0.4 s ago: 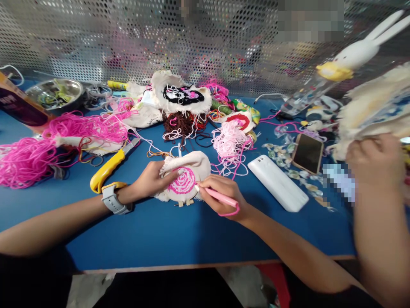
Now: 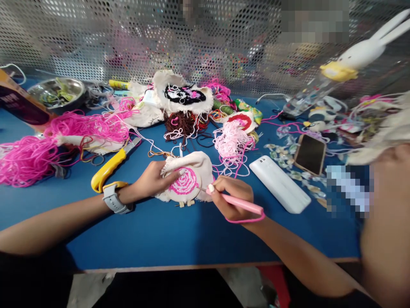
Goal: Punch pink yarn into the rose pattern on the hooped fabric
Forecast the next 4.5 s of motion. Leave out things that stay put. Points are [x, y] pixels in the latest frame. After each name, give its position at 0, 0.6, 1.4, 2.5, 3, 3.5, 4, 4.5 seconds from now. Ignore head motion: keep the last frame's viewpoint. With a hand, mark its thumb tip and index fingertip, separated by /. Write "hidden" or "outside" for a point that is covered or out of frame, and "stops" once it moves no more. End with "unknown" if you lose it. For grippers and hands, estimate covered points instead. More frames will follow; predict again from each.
pink punch needle threaded with yarn: [239, 202] [230, 203] [229, 207] [224, 203] [220, 199] [233, 197] [239, 196] [218, 195]
right hand: [205, 190]/[219, 199] [206, 191]/[210, 200] [201, 199]/[217, 208] [202, 193]/[204, 201] [201, 194]/[202, 198] [204, 188]/[198, 177] [212, 186]/[217, 198] [199, 191]/[198, 195]

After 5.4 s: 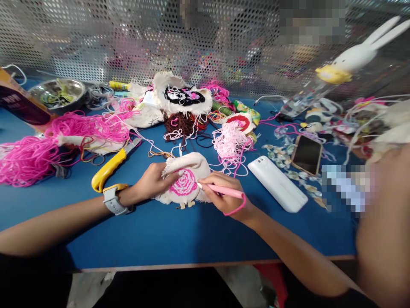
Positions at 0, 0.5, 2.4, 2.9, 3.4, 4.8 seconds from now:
pink punch needle threaded with yarn: [223, 190] [240, 195] hidden hidden [241, 206] hidden
right hand: [241, 176]/[242, 185] [286, 169]/[273, 181] unknown

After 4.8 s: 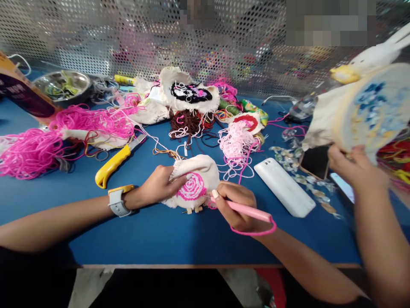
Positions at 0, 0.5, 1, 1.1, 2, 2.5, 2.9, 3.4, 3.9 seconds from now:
pink punch needle threaded with yarn: hidden hidden [242, 209] [240, 208] [244, 214] [225, 206] [246, 212] [227, 209] [246, 210]

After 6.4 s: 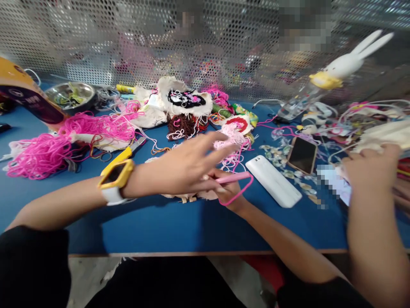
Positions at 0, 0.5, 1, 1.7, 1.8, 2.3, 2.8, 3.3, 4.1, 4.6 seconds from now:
pink punch needle threaded with yarn: hidden hidden hidden [211, 195] [206, 201] [208, 205] [217, 201] [200, 200] [215, 200] [217, 196]
hooped fabric with pink rose pattern: [188, 193] [188, 193] [188, 193] [181, 174] [177, 172] stops
left hand: [222, 182]/[238, 152] [271, 181]/[261, 189] [246, 190]/[268, 184] [177, 191]/[183, 154] [174, 174]/[180, 156] [169, 169]/[178, 159] stops

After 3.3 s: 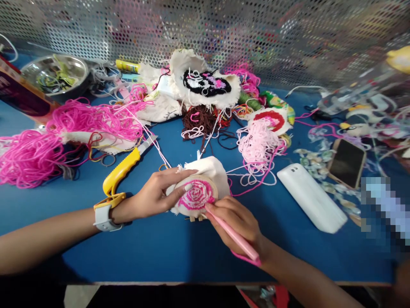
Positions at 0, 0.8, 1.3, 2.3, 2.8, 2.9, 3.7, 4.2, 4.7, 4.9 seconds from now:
pink punch needle threaded with yarn: [233, 234] [259, 242] [260, 235] [258, 232] [271, 228] [272, 227] [252, 216] [270, 218] [255, 217] [268, 216]
right hand: [213, 213]/[206, 211] [226, 216]/[227, 226] [225, 212]/[227, 221] [226, 210]/[225, 216] [230, 210]/[235, 219] [232, 210]/[238, 218] [221, 205]/[224, 212] [231, 206]/[237, 215] [221, 206]/[221, 208] [231, 206]/[236, 213]

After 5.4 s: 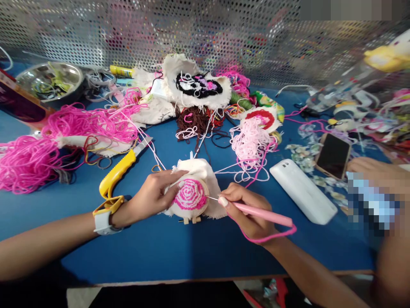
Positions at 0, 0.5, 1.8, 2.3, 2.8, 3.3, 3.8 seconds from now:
pink punch needle threaded with yarn: [259, 212] [258, 202] [260, 207] [239, 204] [255, 204] [246, 208] [264, 218]
hooped fabric with pink rose pattern: [190, 193] [191, 194] [191, 196] [192, 197] [190, 196] [191, 198] [193, 203]
right hand: [223, 202]/[226, 207] [226, 196]/[230, 206] [224, 198]/[228, 206] [211, 199]/[212, 201] [223, 196]/[219, 175] [214, 200]/[214, 204] [224, 206]/[228, 212]

